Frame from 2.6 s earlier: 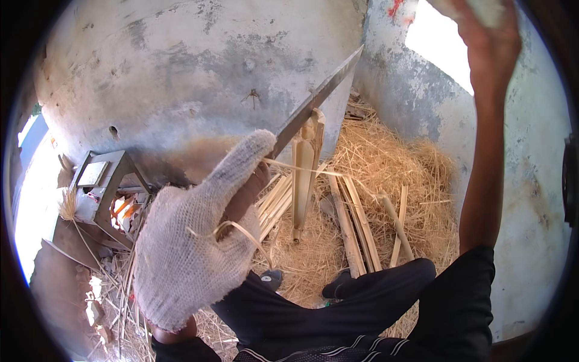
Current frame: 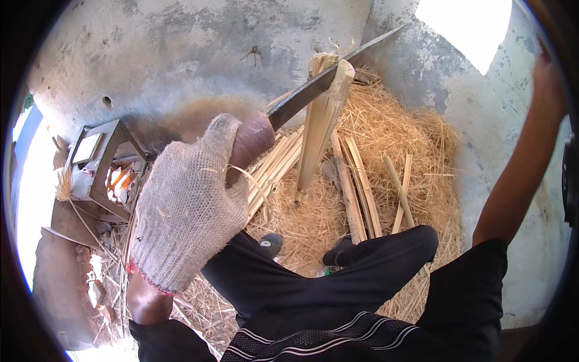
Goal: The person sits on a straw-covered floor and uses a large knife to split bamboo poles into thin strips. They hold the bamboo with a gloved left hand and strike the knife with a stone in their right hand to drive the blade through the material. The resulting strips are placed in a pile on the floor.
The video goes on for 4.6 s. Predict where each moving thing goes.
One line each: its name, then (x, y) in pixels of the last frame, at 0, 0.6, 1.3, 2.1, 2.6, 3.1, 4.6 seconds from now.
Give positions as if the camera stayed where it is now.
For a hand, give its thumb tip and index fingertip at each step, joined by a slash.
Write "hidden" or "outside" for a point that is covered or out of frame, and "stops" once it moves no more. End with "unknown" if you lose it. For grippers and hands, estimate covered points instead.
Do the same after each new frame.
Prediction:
large knife with wooden handle: (299, 100) (300, 150) (296, 166) (301, 186) (293, 191) (306, 192) (289, 179)
flat grey and tan stone: hidden (494, 38) (477, 61) (421, 79) (335, 145) (325, 148) (327, 146)
pale split bamboo pole: (318, 127) (325, 126) (324, 134) (346, 139) (335, 142) (356, 153) (312, 116)
left hand: (211, 182)/(210, 131) (255, 200)/(250, 181) (262, 208)/(253, 203) (296, 212)/(282, 209) (292, 213)/(284, 215) (303, 207)/(293, 209) (274, 201)/(271, 202)
right hand: (451, 13)/(462, 7) (495, 50)/(507, 48) (476, 91)/(490, 86) (425, 102)/(444, 96) (349, 152)/(359, 136) (337, 152)/(342, 132) (322, 152)/(337, 136)

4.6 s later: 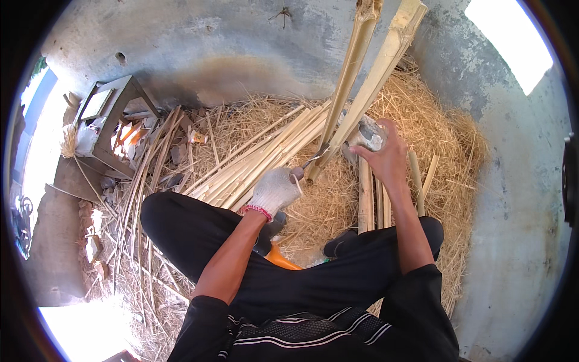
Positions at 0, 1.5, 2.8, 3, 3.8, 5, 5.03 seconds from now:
large knife with wooden handle: (315, 159) (319, 160) (314, 161) (324, 162) (313, 147) (284, 172) (284, 173)
flat grey and tan stone: (365, 134) (357, 136) (427, 104) (447, 122) (385, 151) (343, 136) (345, 128)
pale split bamboo pole: (356, 95) (358, 101) (357, 100) (375, 107) (339, 107) (312, 106) (300, 112)
left hand: (293, 181)/(290, 181) (297, 185)/(289, 183) (293, 184)/(290, 179) (308, 181)/(305, 183) (280, 181)/(275, 179) (271, 194)/(264, 204) (270, 193)/(263, 204)
right hand: (359, 140)/(379, 125) (349, 150)/(361, 142) (412, 121)/(414, 106) (410, 130)/(418, 111) (379, 170)/(377, 168) (343, 151)/(340, 144) (341, 144)/(337, 138)

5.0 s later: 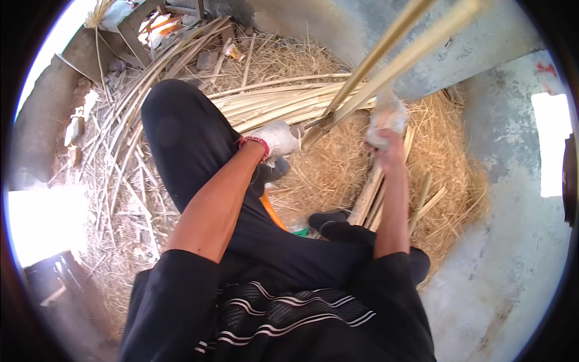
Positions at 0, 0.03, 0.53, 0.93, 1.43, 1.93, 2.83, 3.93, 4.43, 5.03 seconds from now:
large knife with wooden handle: (315, 124) (315, 125) (312, 139) (341, 133) (331, 127) (324, 127) (308, 125) (312, 131) (318, 137) (322, 139)
flat grey and tan stone: (386, 120) (393, 114) (382, 133) (411, 140) (447, 147) (428, 133) (369, 126) (368, 136) (387, 132) (410, 142)
pale split bamboo pole: (375, 77) (362, 75) (400, 96) (435, 136) (410, 96) (410, 96) (377, 79) (396, 95) (413, 111) (420, 115)
left hand: (291, 140)/(278, 147) (292, 138)/(277, 146) (292, 151)/(284, 149) (311, 135)/(307, 133) (293, 129)/(292, 129) (294, 132)/(287, 132) (291, 132)/(276, 134) (295, 135)/(286, 135) (302, 144)/(294, 144) (304, 144)/(300, 143)
right hand: (381, 133)/(378, 126) (382, 126)/(379, 118) (369, 138)/(365, 135) (400, 151)/(399, 146) (429, 149)/(431, 147) (416, 137)/(430, 144) (362, 125)/(360, 129) (366, 129)/(363, 129) (389, 133)/(397, 132) (393, 139)/(396, 138)

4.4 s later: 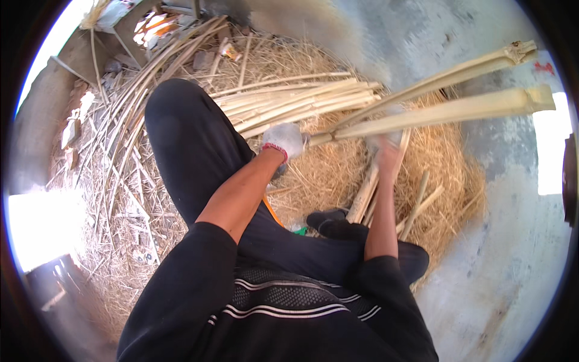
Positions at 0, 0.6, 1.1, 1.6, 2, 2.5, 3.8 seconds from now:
large knife with wooden handle: (317, 137) (320, 139) (312, 140) (313, 146) (314, 151) (314, 158) (314, 158)
flat grey and tan stone: (385, 131) (409, 142) (343, 173) stops
pale split bamboo pole: (412, 110) (418, 115) (420, 127) (414, 119) (394, 166) (330, 157) (284, 81)
left hand: (301, 144)/(292, 144) (303, 144)/(298, 143) (301, 150)/(294, 141) (387, 121)/(388, 116) (424, 94)/(411, 93) outside (155, 96)/(171, 92)
right hand: (388, 132)/(396, 131) (391, 138)/(394, 137) (469, 152)/(461, 131) (487, 133)/(462, 111) (491, 218)/(465, 189) (482, 301)/(474, 288) (401, 104)/(388, 112)

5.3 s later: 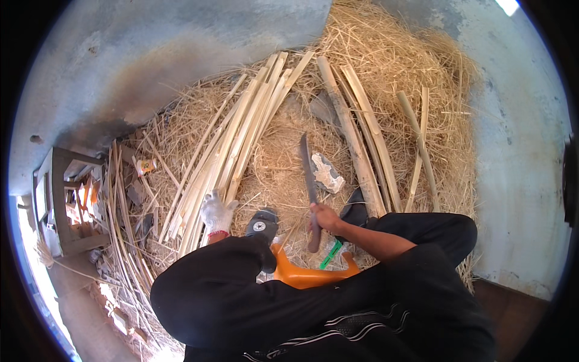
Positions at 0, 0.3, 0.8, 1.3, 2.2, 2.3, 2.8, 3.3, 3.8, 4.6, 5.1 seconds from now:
large knife with wooden handle: (311, 192) (304, 194) (304, 194) (304, 194) (305, 184) (307, 183) (362, 170) (454, 172) (418, 173) (499, 220) (455, 216)
greenish bamboo length: (422, 151) (422, 151) (422, 151) (444, 120) hidden hidden (282, 136) (348, 167) (343, 165) stops
left hand: (232, 203)/(217, 192) (217, 202)/(206, 196) (178, 215)/(165, 204) (43, 128)/(41, 103) unknown
right hand: (312, 202)/(311, 209) (369, 163)/(374, 165) (391, 164)/(404, 157) (431, 108)/(439, 106) (304, 220)/(315, 218) (304, 217)/(313, 214) (359, 186)/(365, 192) (365, 268)/(389, 225) (352, 247)/(378, 204) (359, 294)/(407, 236) (358, 282)/(390, 214)

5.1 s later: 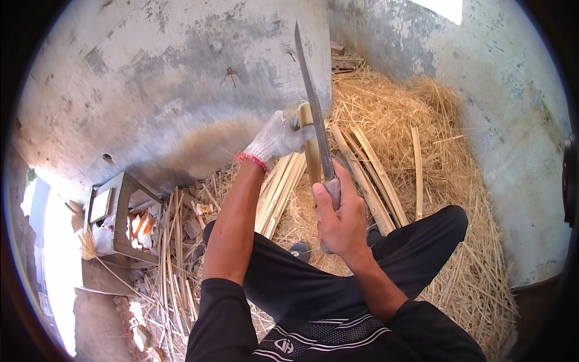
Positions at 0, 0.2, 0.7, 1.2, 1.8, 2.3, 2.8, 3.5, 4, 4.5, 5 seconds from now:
large knife with wooden handle: (321, 138) (321, 135) (316, 134) (340, 123) (316, 140) (319, 129) (317, 140) (315, 141) (318, 138) (324, 136) (299, 146)
greenish bamboo length: (311, 156) (312, 155) (311, 156) (310, 157) (311, 158) (313, 158) (308, 158) (311, 160) (313, 161) (314, 155) (298, 158)
left hand: (318, 134)/(310, 130) (321, 133)/(310, 129) (321, 133)/(310, 131) (320, 130)/(309, 133) (317, 136)/(307, 133) (320, 137)/(310, 135) (320, 133)/(308, 128) (317, 140)/(313, 134) (318, 139)/(309, 136) (313, 141)/(312, 132) (309, 211)/(291, 175)
right hand: (316, 188)/(329, 165) (314, 187)/(331, 159) (311, 184)/(325, 156) (325, 188)/(334, 161) (313, 188)/(322, 166) (315, 184)/(329, 156) (316, 176)/(316, 160) (308, 199)/(323, 169) (314, 197)/(328, 169) (318, 174)/(330, 155) (299, 179)/(309, 172)

